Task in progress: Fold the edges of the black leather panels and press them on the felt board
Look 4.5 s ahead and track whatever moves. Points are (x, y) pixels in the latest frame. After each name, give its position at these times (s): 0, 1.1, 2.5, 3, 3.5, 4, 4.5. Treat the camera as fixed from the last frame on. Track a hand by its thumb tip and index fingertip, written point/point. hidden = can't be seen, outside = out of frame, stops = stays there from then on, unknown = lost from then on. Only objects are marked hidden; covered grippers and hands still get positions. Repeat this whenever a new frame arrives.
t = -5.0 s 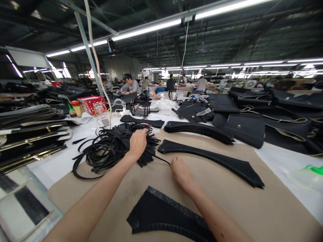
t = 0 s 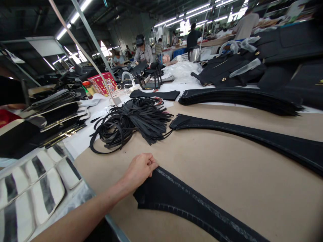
curved black leather panel: (197, 210) (238, 238) (203, 215) (200, 209) (204, 213) (214, 217) (215, 219)
thin black strip: (199, 196) (248, 230) (206, 208) (202, 202) (207, 205) hidden hidden
left hand: (158, 163)/(155, 168) (193, 209)/(217, 215) (158, 184)/(167, 188) (148, 173)/(160, 175) (154, 166)/(158, 167) (153, 165)/(157, 170) (152, 175)/(156, 173)

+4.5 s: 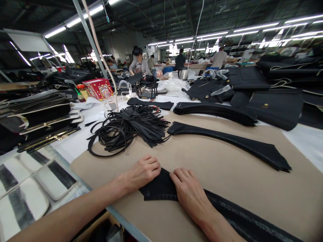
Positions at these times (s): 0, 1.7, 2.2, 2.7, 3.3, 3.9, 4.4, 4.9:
curved black leather panel: (210, 203) (183, 189) (190, 192) (198, 196) (206, 201) (222, 210) (226, 212) (227, 212)
left hand: (159, 172)/(161, 171) (162, 179)/(163, 176) unknown
right hand: (177, 182)/(171, 182) (202, 191)/(187, 185) unknown

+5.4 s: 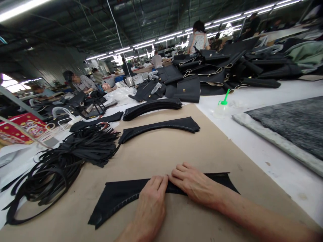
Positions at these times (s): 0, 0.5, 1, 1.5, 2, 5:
curved black leather panel: (170, 186) (172, 185) (175, 185) (177, 185) (177, 184) (168, 187)
left hand: (158, 190)/(169, 177) (160, 190)/(174, 177) (166, 187)/(179, 177) (179, 184)/(188, 178) (183, 185)/(192, 176) (110, 192)/(106, 192)
right hand: (175, 183)/(171, 181) (194, 180)/(189, 181) (196, 182)/(188, 179) (197, 183)/(190, 181) (212, 177)/(204, 177) (221, 170)/(214, 160)

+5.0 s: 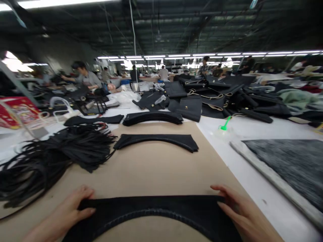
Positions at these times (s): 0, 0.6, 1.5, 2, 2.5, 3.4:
curved black leather panel: (154, 205) (154, 137) stops
left hand: (92, 204)/(87, 203) (123, 129)/(121, 126) unknown
right hand: (215, 198)/(208, 185) (192, 132)/(188, 128) outside outside outside outside

